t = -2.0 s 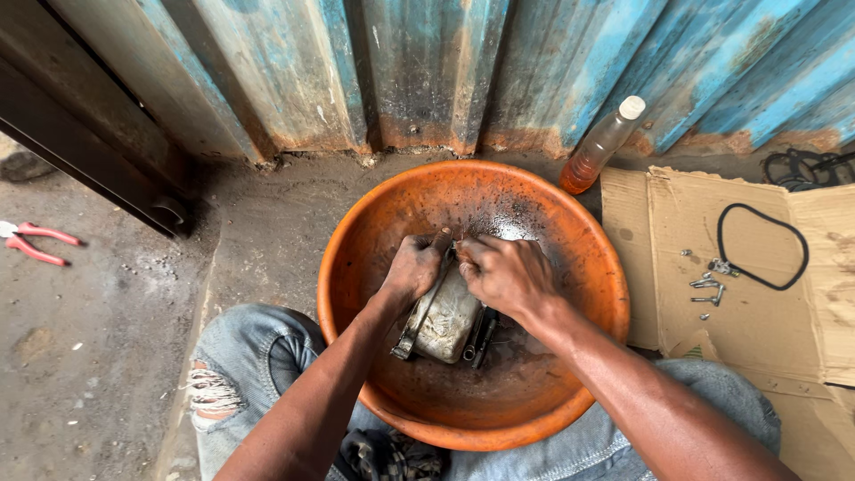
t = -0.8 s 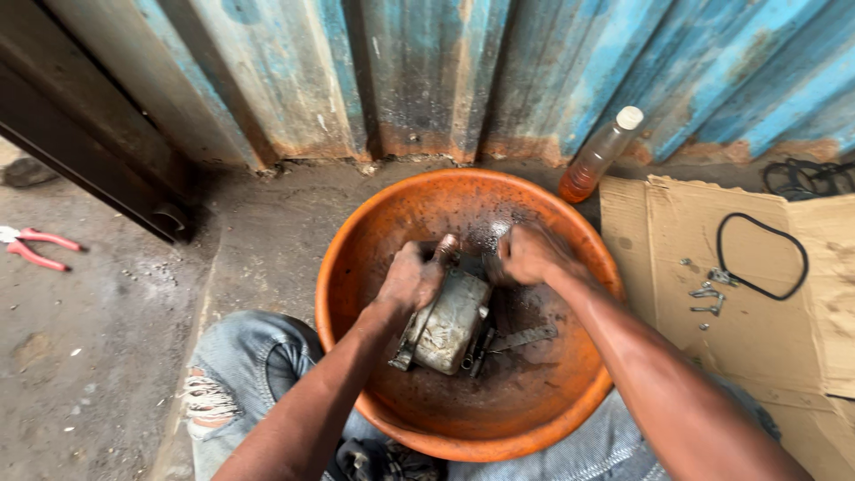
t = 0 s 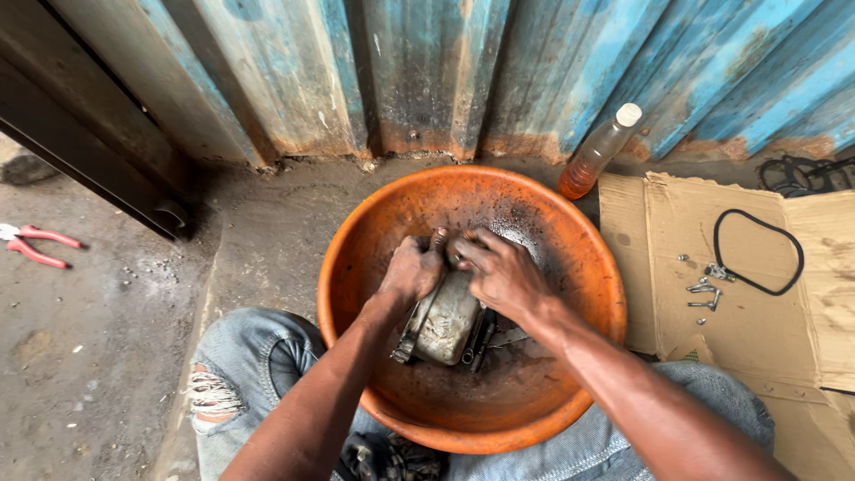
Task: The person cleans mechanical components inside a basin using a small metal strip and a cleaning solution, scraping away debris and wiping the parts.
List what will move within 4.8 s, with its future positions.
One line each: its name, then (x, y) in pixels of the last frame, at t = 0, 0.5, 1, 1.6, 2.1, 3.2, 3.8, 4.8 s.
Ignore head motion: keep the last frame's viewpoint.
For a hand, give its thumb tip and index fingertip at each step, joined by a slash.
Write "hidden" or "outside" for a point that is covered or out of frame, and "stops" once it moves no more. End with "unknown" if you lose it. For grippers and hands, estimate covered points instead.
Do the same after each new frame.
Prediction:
gray metal engine cover: (444, 315) (445, 316) (447, 314) (450, 313) (450, 311) (443, 317) (482, 290) (479, 304)
flat metal strip: (512, 335) (512, 335) (512, 335) (512, 335) (512, 335) (516, 309) (535, 227) (505, 211)
left hand: (443, 231)/(434, 254) (444, 230)/(428, 249) (447, 229)/(439, 263) (445, 228)/(436, 261) (445, 222)/(426, 250) (457, 257)/(480, 252) (473, 280)/(491, 262) (489, 288)/(488, 272)
right hand: (488, 266)/(455, 241) (493, 270)/(463, 249) (493, 255)/(467, 243) (487, 257)/(463, 235) (497, 249)/(465, 237) (545, 300)/(517, 301) (516, 240)/(519, 224) (507, 205)/(502, 207)

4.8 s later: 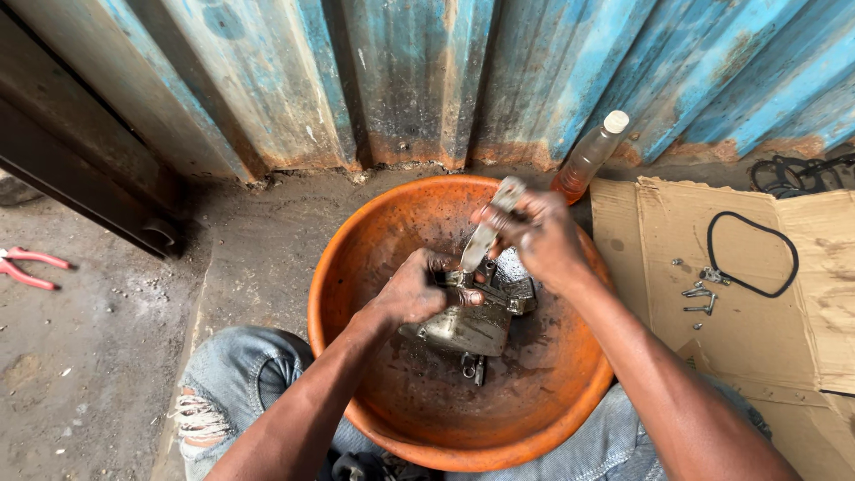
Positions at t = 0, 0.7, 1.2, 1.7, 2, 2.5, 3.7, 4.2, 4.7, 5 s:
flat metal strip: (490, 224) (497, 228) (515, 218) (520, 199) (508, 215) (525, 203) (504, 214) (515, 204) (505, 207) (491, 223)
right hand: (493, 217)/(489, 220) (494, 218)/(487, 217) (518, 205)/(513, 204) (514, 226)/(506, 217) (521, 214)/(507, 205) (530, 235)/(529, 204) (506, 238)/(502, 223) (506, 226)/(496, 218) (490, 224)/(487, 226) (490, 241)/(481, 241)

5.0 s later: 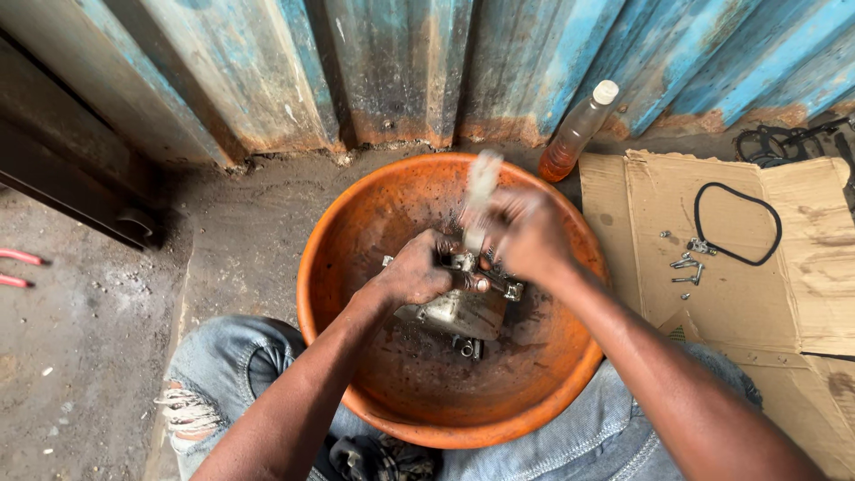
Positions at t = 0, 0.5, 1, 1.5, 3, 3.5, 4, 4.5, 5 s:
gray metal engine cover: (462, 303) (460, 299) (461, 300) (460, 298) (440, 297) (447, 295) (450, 295) (449, 296) (446, 301)
flat metal strip: (480, 202) (496, 199) (506, 180) (498, 181) (408, 216) (425, 198) (424, 195) (407, 209) (396, 241)
left hand: (483, 292)/(479, 275) (473, 288)/(473, 273) (451, 285)/(472, 272) (465, 285)/(472, 270) (406, 234)/(414, 226) (410, 240)/(418, 231) (412, 233)/(423, 230) (413, 243)/(421, 227) (411, 237)/(416, 224)
right hand: (479, 220)/(470, 221) (522, 222)/(501, 208) (502, 208)/(487, 192) (488, 219)/(475, 199) (403, 232)/(403, 223) (418, 227)/(420, 225) (409, 224)/(414, 226) (399, 234)/(398, 223) (394, 256)/(408, 224)

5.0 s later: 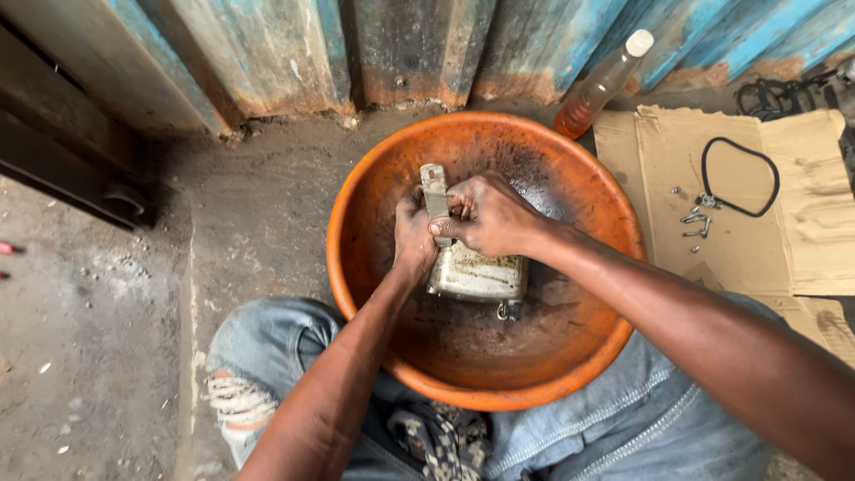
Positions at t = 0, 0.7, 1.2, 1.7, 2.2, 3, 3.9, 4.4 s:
gray metal engine cover: (478, 265) (478, 264) (479, 264) (484, 259) (492, 276) (498, 271) (496, 263) (492, 265)
flat metal strip: (436, 204) (441, 202) (431, 200) (450, 155) (528, 163) (536, 157) (550, 131) (547, 127)
left hand: (439, 200)/(442, 186) (444, 199)/(432, 187) (439, 203)/(425, 195) (449, 190)/(448, 186) (473, 196)/(472, 183) (482, 188)/(478, 179) (475, 193)/(477, 179) (474, 193)/(475, 183)
right hand: (435, 220)/(447, 186) (438, 222)/(450, 201) (471, 219)/(439, 206) (442, 185)/(443, 176) (510, 189)/(515, 189) (514, 187)/(515, 192) (519, 169)/(521, 173) (521, 168)/(526, 181)

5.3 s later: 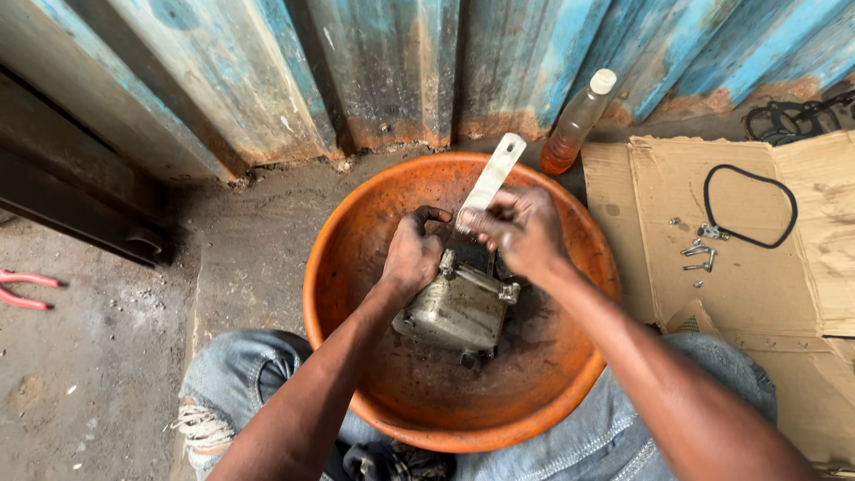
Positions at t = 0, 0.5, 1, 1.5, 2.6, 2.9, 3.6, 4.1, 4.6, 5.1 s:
gray metal engine cover: (457, 306) (456, 309) (456, 303) (455, 302) (427, 313) (427, 310) stops
flat metal strip: (490, 183) (495, 187) (485, 202) (488, 202) (484, 232) (486, 225) (490, 221) (496, 219) (503, 222) (489, 213)
left hand: (431, 244)/(443, 223) (435, 247)/(446, 225) (436, 231)/(444, 222) (432, 239)/(442, 225) (450, 247)/(444, 233) (448, 247)/(441, 231) (447, 243)/(441, 226) (447, 242)/(439, 225) (445, 244)/(437, 230) (435, 219)/(427, 210)
right hand: (475, 225)/(467, 220) (467, 226)/(467, 224) (467, 236)/(467, 234) (465, 238)/(470, 242) (470, 266)/(473, 264) (467, 254)/(472, 254) (481, 256)/(500, 237) (479, 263)/(487, 259) (477, 258)/(483, 250) (467, 247)/(474, 239)

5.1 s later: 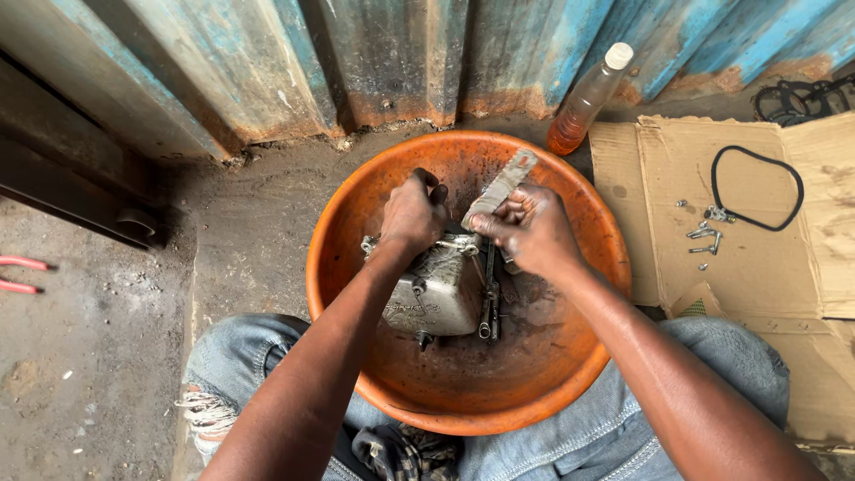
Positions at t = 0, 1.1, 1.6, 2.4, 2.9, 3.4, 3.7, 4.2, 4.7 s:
gray metal engine cover: (430, 283) (433, 289) (437, 289) (439, 291) (441, 287) (441, 286) (442, 287) (442, 285) (402, 288)
flat metal strip: (500, 188) (500, 216) (499, 220) (500, 221) (512, 220) (515, 218) (507, 222) (511, 200) hidden
left hand: (441, 195)/(432, 185) (455, 203)/(444, 163) (454, 209)/(451, 159) (468, 216)/(461, 195) (461, 209)/(465, 193) (463, 207)/(461, 188) (466, 207)/(464, 195) (464, 207)/(460, 193) (400, 214)/(381, 219)
right hand: (476, 224)/(482, 215) (488, 245)/(486, 244) (491, 244)/(486, 245) (501, 246)/(498, 233) (515, 246)/(505, 232) (505, 243)/(501, 242) (508, 242)/(500, 236) (493, 227)/(493, 221) (491, 267)/(490, 245)

